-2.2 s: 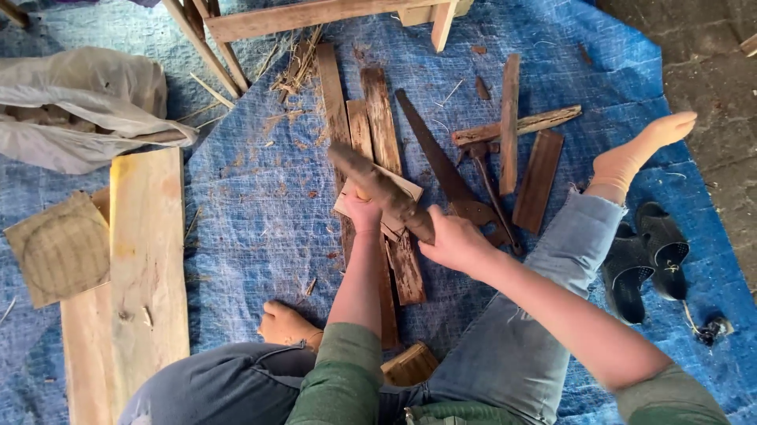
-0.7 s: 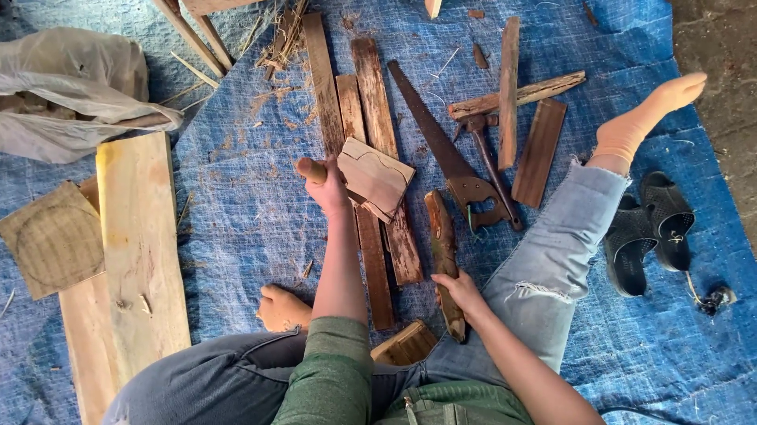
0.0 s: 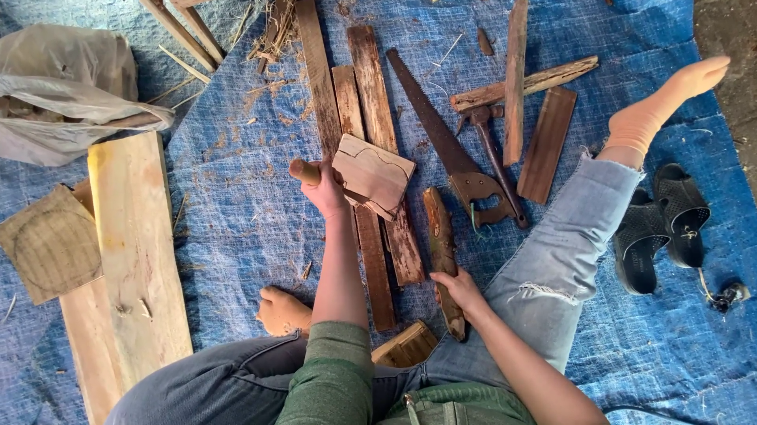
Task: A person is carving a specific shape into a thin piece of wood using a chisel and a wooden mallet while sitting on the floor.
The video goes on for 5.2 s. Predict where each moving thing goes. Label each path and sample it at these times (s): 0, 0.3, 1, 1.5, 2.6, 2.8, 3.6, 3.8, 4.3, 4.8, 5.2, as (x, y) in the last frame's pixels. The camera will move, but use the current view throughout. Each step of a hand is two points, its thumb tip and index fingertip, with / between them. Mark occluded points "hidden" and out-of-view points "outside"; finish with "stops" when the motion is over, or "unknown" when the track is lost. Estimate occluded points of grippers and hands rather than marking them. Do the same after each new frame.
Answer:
wooden-handled chisel: (319, 178) (321, 179) (303, 181) (350, 176) (361, 186) (360, 186) (296, 190) (266, 172) (324, 160) (338, 164) (353, 175)
thin wood piece with drawn curvy outline: (373, 175) (373, 175) (373, 175) (373, 175) (373, 175) (373, 175) (373, 175) (373, 175) (365, 156) (377, 144) (380, 132)
left hand: (324, 158)/(328, 168) (324, 161)/(328, 173) (258, 174)/(276, 185) (296, 158)/(320, 170) (322, 166)/(342, 178) (322, 165)/(341, 177) (256, 172)/(269, 185) (269, 141)/(274, 157) (334, 170)/(316, 156) (353, 173)/(338, 167) (370, 184)/(355, 178)
right hand: (433, 275)/(438, 274) (433, 275)/(438, 274) (430, 276)/(437, 274) (419, 177)/(417, 170) (422, 202)/(414, 197) (418, 202)/(409, 197) (413, 241)/(410, 231) (393, 223)/(401, 214) (393, 194)/(395, 198) (410, 162)/(410, 166) (399, 142)/(405, 149)

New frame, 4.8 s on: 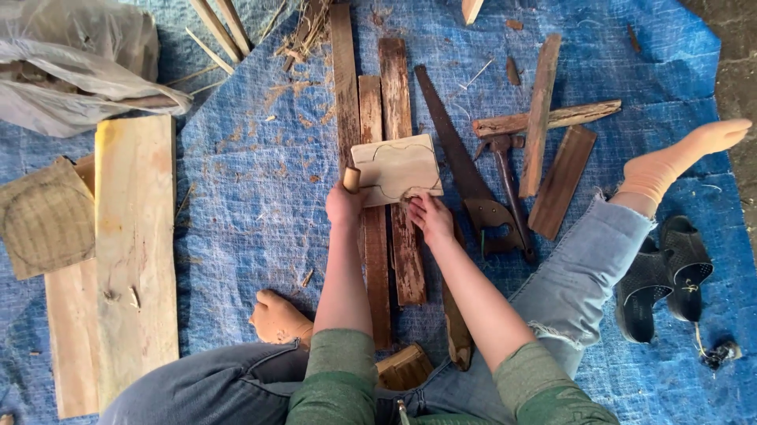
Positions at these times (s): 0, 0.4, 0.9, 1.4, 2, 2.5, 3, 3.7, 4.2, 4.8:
wooden-handled chisel: (351, 182) (365, 196) (378, 186) (367, 176) (327, 171) (345, 186) (349, 186) (341, 192) (344, 191) (354, 191)
thin wood piece with drawn curvy outline: (396, 170) (402, 159) (429, 171) (424, 174) (402, 213) stops
left hand: (366, 193)/(351, 185) (382, 207)/(366, 198) (402, 199)/(387, 181) (391, 188)/(372, 170) (345, 152)/(338, 155) (361, 165)/(355, 182) (366, 168)/(361, 183) (355, 172)/(356, 187) (358, 172)/(359, 187) (369, 174)/(366, 188)
right hand: (426, 190)/(424, 193) (417, 170)/(422, 176) (443, 202)/(447, 200) (454, 202)/(453, 205) (397, 286)/(396, 278) (427, 281)/(426, 267) (466, 276)/(478, 258) (443, 289)/(446, 290) stops

